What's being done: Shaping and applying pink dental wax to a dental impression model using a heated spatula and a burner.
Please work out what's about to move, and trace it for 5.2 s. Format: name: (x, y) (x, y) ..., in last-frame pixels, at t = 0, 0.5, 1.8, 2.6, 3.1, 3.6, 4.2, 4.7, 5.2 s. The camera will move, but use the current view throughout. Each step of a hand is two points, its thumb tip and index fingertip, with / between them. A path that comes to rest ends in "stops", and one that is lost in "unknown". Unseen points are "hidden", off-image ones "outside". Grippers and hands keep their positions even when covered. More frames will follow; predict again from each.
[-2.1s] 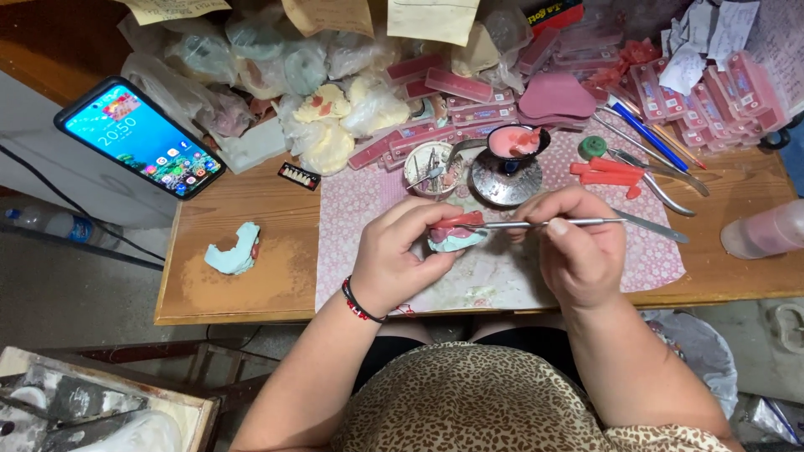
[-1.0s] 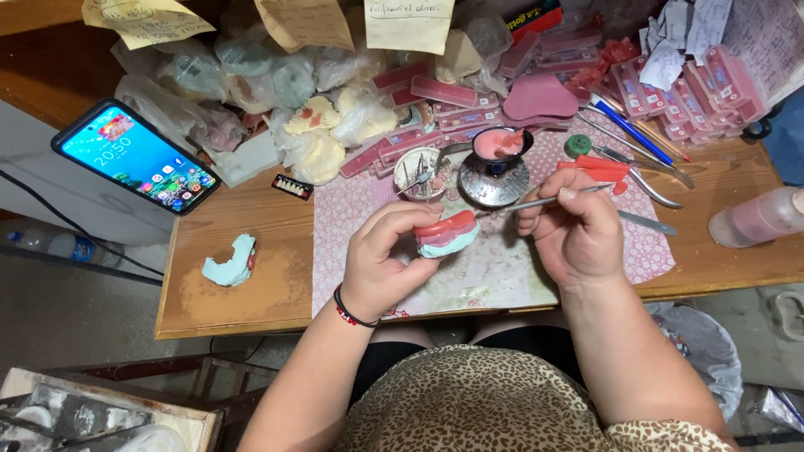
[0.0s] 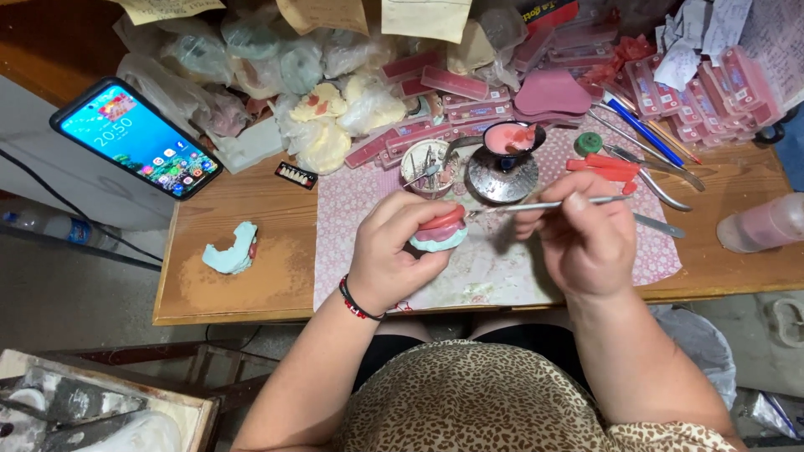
metal wax spatula: (548, 206) (525, 223) (584, 158) (526, 223) (578, 183) (587, 160) (534, 226) (527, 240) (516, 262)
left hand: (450, 237)/(452, 206) (456, 244)/(457, 209) (447, 240)/(447, 211) (461, 247)/(459, 212) (454, 245)/(453, 210) (453, 246)/(449, 212) (464, 249)/(460, 215) stops
right hand: (571, 197)/(550, 192) (539, 223)/(522, 217) (597, 153)/(582, 150) (534, 225)/(517, 218) (587, 179)/(570, 173) (599, 150)/(584, 150) (543, 223)/(531, 216) (532, 244)/(520, 237) (513, 268)/(500, 261)

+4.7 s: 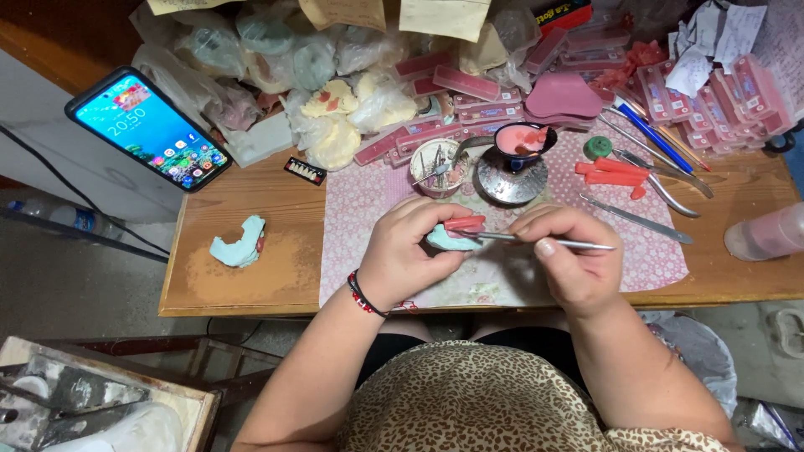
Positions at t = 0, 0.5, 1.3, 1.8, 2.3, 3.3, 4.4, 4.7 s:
light blue dental model with pink wax rim: (457, 234) (457, 232) (459, 231) (449, 229) (457, 245) (444, 205) (450, 212) (456, 221)
metal wax spatula: (533, 240) (521, 260) (538, 231) (544, 211) (529, 217) (619, 214) (597, 181) (539, 224)
left hand: (469, 247)/(469, 215) (466, 245)/(469, 213) (472, 245)/(470, 213) (462, 245)/(451, 212) (463, 259)/(446, 226) (451, 245)/(435, 162) (448, 229)/(446, 179) (444, 235)/(459, 191)
right hand: (538, 244)/(526, 236) (519, 267)/(506, 260) (548, 229)/(528, 227) (569, 208)/(552, 206) (478, 273)/(512, 237) (583, 206)/(565, 178) (603, 179)/(591, 174) (540, 223)/(526, 217)

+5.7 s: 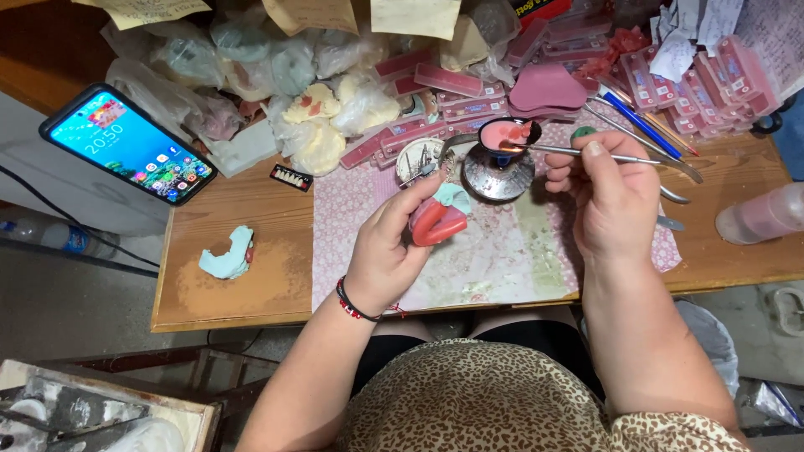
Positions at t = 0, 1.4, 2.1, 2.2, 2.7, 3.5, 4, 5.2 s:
metal wax spatula: (582, 153) (600, 151) (559, 187) (536, 204) (536, 208) (534, 204) (586, 147) (585, 214)
left hand: (438, 230)/(436, 181) (429, 230)/(441, 185) (425, 226)/(444, 183) (424, 227)/(446, 184) (425, 228)/(439, 183) (430, 230)/(434, 183) (445, 237)/(425, 161) (446, 234)/(435, 195)
right hand: (589, 141)/(582, 143) (609, 148)/(595, 143) (573, 176)/(556, 176) (545, 193)/(530, 191) (541, 203)/(528, 199) (539, 198)/(526, 195) (592, 136)/(578, 137) (562, 203)/(542, 201)

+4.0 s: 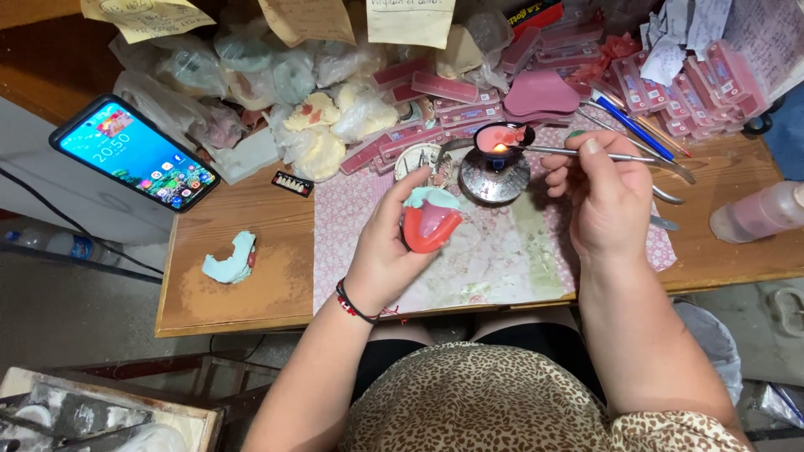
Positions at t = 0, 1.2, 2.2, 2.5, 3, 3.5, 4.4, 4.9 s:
metal wax spatula: (580, 153) (580, 218) (527, 224) (511, 245) (582, 159) (581, 163) (516, 227) (583, 161)
left hand: (445, 243)/(424, 169) (445, 239)/(434, 202) (438, 240)/(432, 179) (437, 240)/(436, 187) (433, 243)/(419, 178) (427, 245)/(421, 175) (435, 239)/(440, 193) (436, 231)/(430, 186)
right hand: (586, 142)/(573, 144) (557, 207)/(539, 206) (530, 218)/(518, 218) (502, 245)/(496, 239) (594, 147)/(580, 150) (596, 149)/(576, 150) (508, 226)/(498, 222) (592, 152)/(572, 156)

